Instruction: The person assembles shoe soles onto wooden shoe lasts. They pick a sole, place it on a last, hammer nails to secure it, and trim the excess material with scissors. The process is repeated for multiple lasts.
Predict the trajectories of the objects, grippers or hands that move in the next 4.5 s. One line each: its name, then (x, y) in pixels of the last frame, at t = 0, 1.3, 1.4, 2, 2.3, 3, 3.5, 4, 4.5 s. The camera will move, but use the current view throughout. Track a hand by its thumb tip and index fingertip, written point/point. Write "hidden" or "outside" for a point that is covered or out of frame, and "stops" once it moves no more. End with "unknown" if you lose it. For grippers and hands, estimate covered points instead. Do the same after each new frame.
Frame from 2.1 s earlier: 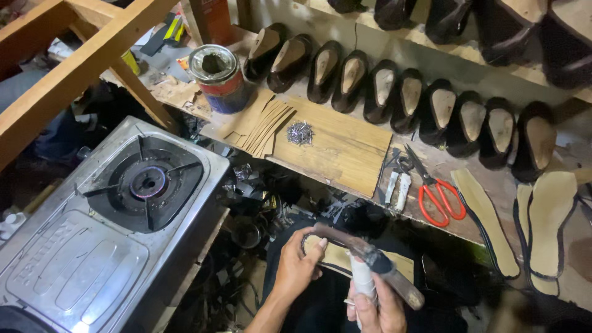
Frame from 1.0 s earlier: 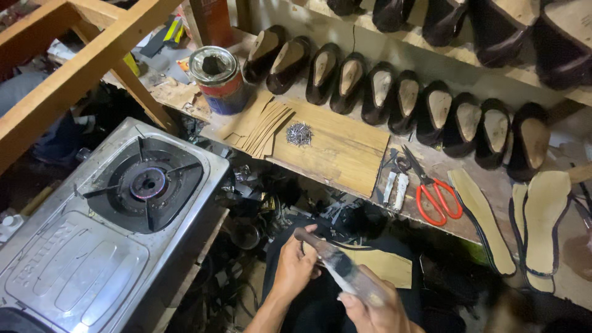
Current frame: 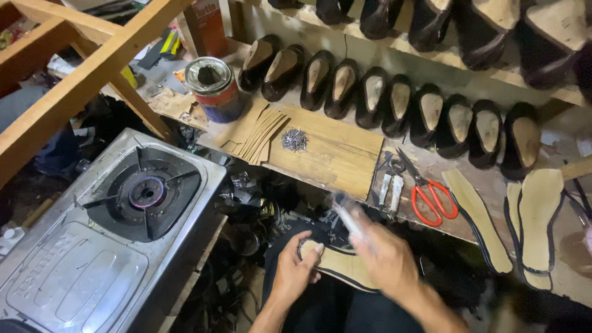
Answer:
hammer with white-wrapped handle: (350, 218) (367, 188) stops
wooden shoe last with tan insole attached: (344, 265) (338, 300) (339, 305) (339, 305) (327, 295) (327, 274) (333, 277) (332, 276) (338, 293)
left hand: (319, 249)/(312, 235) (337, 303)/(328, 269) (339, 305)/(325, 271) (333, 299)/(331, 278) (319, 280)/(321, 266) (322, 269)/(324, 254) (326, 271)/(328, 257) (325, 269)/(327, 259) (334, 273)/(333, 266)
right hand: (358, 243)/(360, 214) (347, 307)/(357, 266) (348, 310)/(355, 270) (344, 306)/(352, 270) (349, 232)/(349, 218) (306, 145)/(302, 132) (331, 149)/(327, 145) (330, 155)/(327, 153) (346, 184)/(343, 178)

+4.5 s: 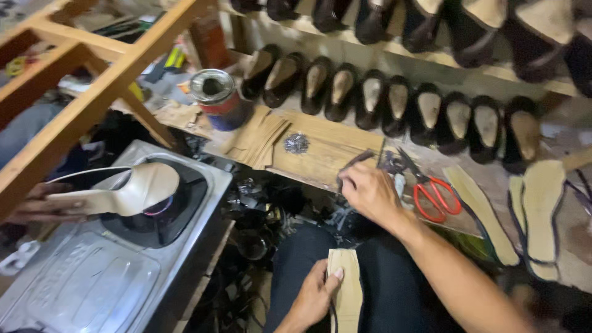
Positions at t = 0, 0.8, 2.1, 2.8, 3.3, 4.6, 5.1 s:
hammer with white-wrapped handle: (358, 165) (358, 165) (397, 259) (415, 310) (420, 316) (365, 191) (365, 191)
red-handled scissors: (426, 186) (426, 186) (426, 186) (426, 186) (426, 186) (423, 183) (398, 269)
wooden shoe last with tan insole attached: (346, 291) (368, 313) (364, 303) (366, 310) (366, 308) (319, 286) (320, 281)
left hand: (341, 272)/(340, 265) (374, 289)/(374, 275) (369, 281)/(368, 281) (374, 293)/(372, 280) (377, 294)/(367, 269) (321, 270)/(320, 258) (304, 258)/(309, 241)
right hand: (348, 183)/(346, 177) (378, 289)/(380, 290) (395, 274)/(403, 247) outside/(422, 314) (423, 330)/(422, 305) (428, 207)/(434, 181) (381, 283)/(387, 273)

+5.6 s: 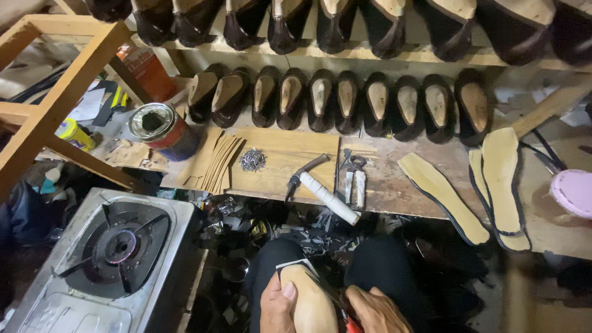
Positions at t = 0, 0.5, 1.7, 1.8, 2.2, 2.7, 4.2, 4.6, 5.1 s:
red-handled scissors: (340, 310) (346, 311) (341, 278) (336, 293) (332, 305) (342, 316) (393, 268) (351, 301) (339, 310)
wooden shoe last with tan insole attached: (307, 300) (308, 306) (241, 269) (229, 274) (227, 283) (223, 298) (301, 292) (278, 311) (287, 325)
left hand: (289, 284)/(302, 264) (292, 296)/(301, 272) (305, 294)/(294, 271) (291, 293)/(278, 266) (290, 303)/(277, 271) (291, 319)/(286, 289) (242, 292)/(244, 270) (275, 304)/(281, 286) (294, 322)/(302, 301)
right hand: (347, 318)/(351, 290) (354, 319)/(358, 309) (324, 302)/(326, 303) (331, 314)/(338, 309) (332, 319)/(336, 287) (349, 326)/(355, 319) (381, 272)/(377, 263) (355, 320)/(358, 298) (347, 331)/(344, 302)

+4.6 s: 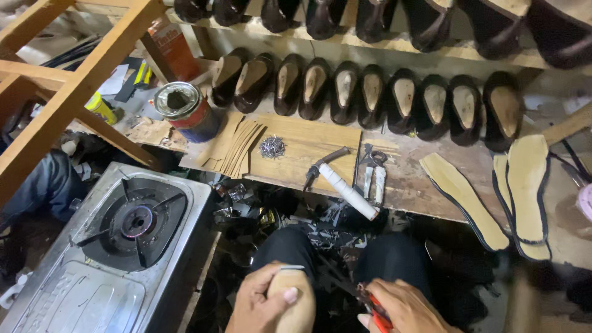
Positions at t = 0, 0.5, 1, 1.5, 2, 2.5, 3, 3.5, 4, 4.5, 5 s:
red-handled scissors: (364, 298) (355, 305) (360, 305) (385, 232) (420, 186) stops
wooden shoe last with tan insole attached: (292, 301) (304, 315) (310, 319) (303, 306) (294, 250) (345, 183) outside outside outside outside hidden
bare wooden shoe last: hidden hidden hidden hidden hidden outside outside outside outside outside (349, 240)
left hand: (290, 293)/(296, 277) (311, 313)/(317, 293) (317, 321)/(325, 302) (308, 307)/(312, 292) (293, 233)/(291, 219) (276, 153)/(275, 127) (324, 218)/(320, 208) (325, 220)/(319, 210) (327, 225)/(321, 214) (318, 228)/(312, 213) (356, 275)/(329, 221)
right hand: (366, 317)/(369, 295) (361, 327)/(359, 298) (376, 323)/(375, 307) (377, 248)/(397, 241) (395, 216)/(403, 199) (369, 240)/(368, 208) outside outside outside outside (404, 273)/(409, 251)

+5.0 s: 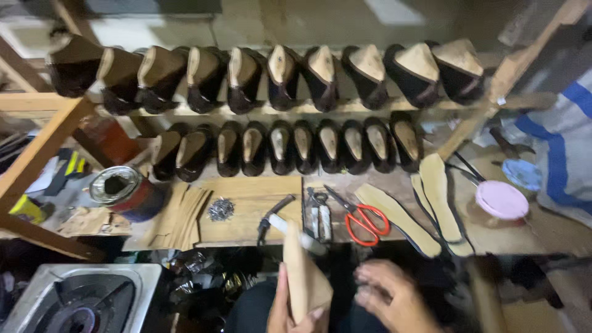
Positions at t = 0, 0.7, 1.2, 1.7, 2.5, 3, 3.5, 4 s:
bare wooden shoe last: (305, 276) (312, 301) (314, 316) (291, 311) (300, 313) (307, 321) (313, 323) (312, 307)
tan insole with black edge: (439, 196) (463, 182) (346, 306) (345, 295) (312, 300) (307, 318) (313, 317) (314, 300)
left hand: (319, 308)/(284, 262) outside/(297, 284) (299, 327)/(314, 289) (281, 332)/(266, 301) (280, 331)/(258, 295) (270, 332)/(264, 319) outside/(262, 318) (277, 302)/(272, 293)
right hand: (360, 293)/(360, 271) (486, 202)/(493, 195) (337, 305)/(324, 286) (327, 308)/(323, 296) (293, 321)/(288, 307) (345, 297)/(345, 277) (357, 306)/(354, 287) (310, 250)/(308, 236)

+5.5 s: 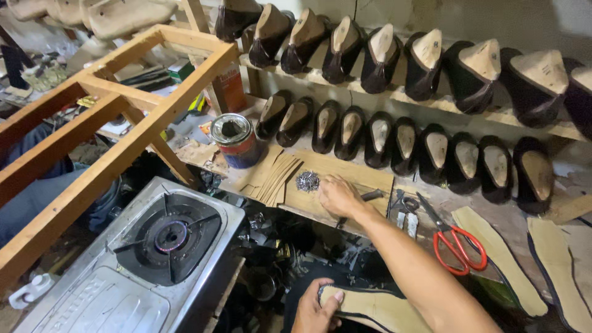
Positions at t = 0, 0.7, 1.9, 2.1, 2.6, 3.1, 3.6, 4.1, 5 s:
hammer with white-wrapped handle: (366, 202) (366, 202) (366, 202) (366, 202) (372, 245) (358, 310) (355, 308) (375, 253) (382, 227)
bare wooden shoe last: (370, 316) (370, 319) (368, 318) (368, 318) (371, 319) (383, 319) (384, 317) (368, 320) (372, 314)
tan insole with black edge: (375, 310) (376, 311) (396, 306) (372, 309) (375, 308) (387, 311) (387, 309) (370, 310) (372, 309)
left hand: (340, 296)/(333, 284) (338, 295)/(334, 279) (331, 299)/(334, 285) (341, 294)/(335, 284) (341, 290)/(333, 278) (338, 294)/(333, 278) (335, 290)/(333, 279) (340, 291)/(331, 279) (325, 328)/(319, 312)
right hand: (317, 190)/(320, 187) (334, 292)/(328, 287) (323, 296)/(327, 291) (332, 275)/(333, 270) (375, 251)/(383, 225) outside/(367, 300) (363, 329)/(366, 297) (376, 273)/(377, 242) (397, 318)/(399, 294)

